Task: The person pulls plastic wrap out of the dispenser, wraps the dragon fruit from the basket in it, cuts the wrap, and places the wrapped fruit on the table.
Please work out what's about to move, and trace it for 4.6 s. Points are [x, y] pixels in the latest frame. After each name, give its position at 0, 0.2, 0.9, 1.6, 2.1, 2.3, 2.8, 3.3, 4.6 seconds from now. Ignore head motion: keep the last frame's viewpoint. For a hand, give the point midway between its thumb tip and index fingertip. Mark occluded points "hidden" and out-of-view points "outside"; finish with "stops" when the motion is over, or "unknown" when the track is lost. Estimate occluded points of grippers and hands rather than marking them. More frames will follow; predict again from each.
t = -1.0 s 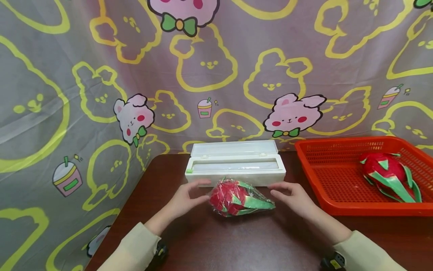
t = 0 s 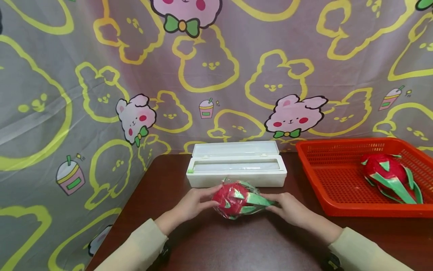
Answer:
left hand: [221, 196] [222, 195] [227, 193] [219, 198] [216, 201] [216, 201] [220, 203] [223, 200] [240, 206]
right hand: [262, 203] [263, 205] [260, 202] [250, 199] [246, 203] [247, 201] [263, 207] [264, 208] [252, 205]

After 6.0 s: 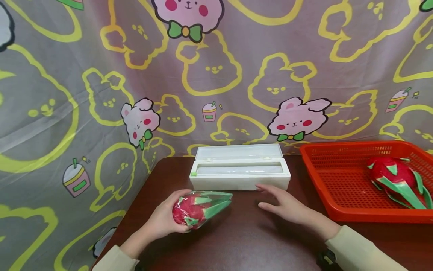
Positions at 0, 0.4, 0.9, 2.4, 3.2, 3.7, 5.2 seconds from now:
plastic-wrapped dragon fruit: [198, 209] [172, 203] [160, 191] [167, 187] [162, 185] stops
left hand: [191, 210] [167, 206] [151, 195] [163, 183] [197, 169] [204, 168] [206, 168]
right hand: [258, 196] [251, 192] [239, 189] [244, 180] [265, 167] stops

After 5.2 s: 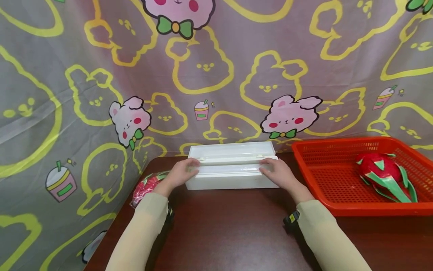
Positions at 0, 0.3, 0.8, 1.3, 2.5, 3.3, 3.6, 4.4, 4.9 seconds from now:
clear plastic wrap sheet: [231, 168] [231, 167] [231, 165] [230, 164] [228, 157] [227, 153] [228, 150] [227, 144] [228, 140]
left hand: [199, 168] [199, 168] [199, 168] [198, 166] [193, 152] [189, 141] [189, 136] [186, 124] [186, 116]
right hand: [259, 167] [260, 166] [260, 165] [261, 162] [258, 145] [259, 134] [261, 129] [263, 119] [264, 111]

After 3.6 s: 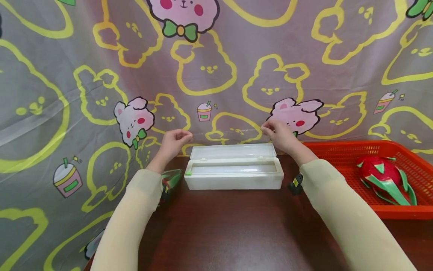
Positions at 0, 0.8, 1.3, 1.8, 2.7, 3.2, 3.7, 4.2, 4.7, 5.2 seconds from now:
clear plastic wrap sheet: [229, 151] [229, 144] [230, 140] [230, 137] [230, 132] [230, 130] [230, 127] [229, 123] [230, 120] [230, 117]
left hand: [191, 136] [190, 125] [189, 117] [187, 110] [185, 99] [185, 98] [184, 93] [182, 87] [181, 80] [181, 73]
right hand: [262, 130] [265, 121] [266, 113] [266, 105] [268, 95] [270, 95] [270, 89] [270, 81] [272, 74] [276, 69]

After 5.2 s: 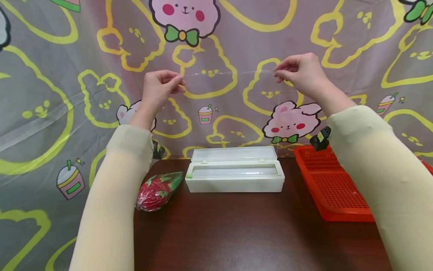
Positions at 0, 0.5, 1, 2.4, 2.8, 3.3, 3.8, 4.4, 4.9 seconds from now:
clear plastic wrap sheet: [231, 120] [230, 118] [230, 119] [230, 149] [231, 163] [232, 189] [235, 201] [237, 209] [238, 218]
left hand: [183, 77] [181, 72] [177, 78] [162, 134] [158, 151] [161, 185] [175, 192] [186, 215] [190, 242]
right hand: [276, 73] [277, 67] [280, 70] [292, 126] [292, 152] [292, 185] [286, 194] [287, 214] [286, 245]

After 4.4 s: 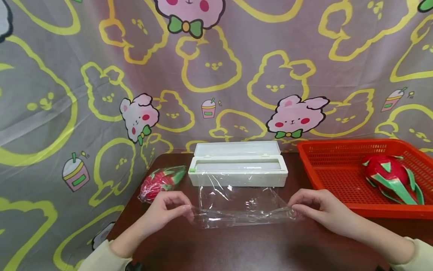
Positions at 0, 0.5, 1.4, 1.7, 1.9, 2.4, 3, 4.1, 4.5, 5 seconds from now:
clear plastic wrap sheet: [240, 204] [241, 213] [239, 221] [238, 223] stops
left hand: [190, 209] [194, 235] [191, 267] [191, 270] outside [190, 260] [202, 224] [200, 228] stops
right hand: [291, 209] [289, 240] [281, 270] outside outside [279, 252] [274, 235] [284, 234] [297, 215] [322, 184]

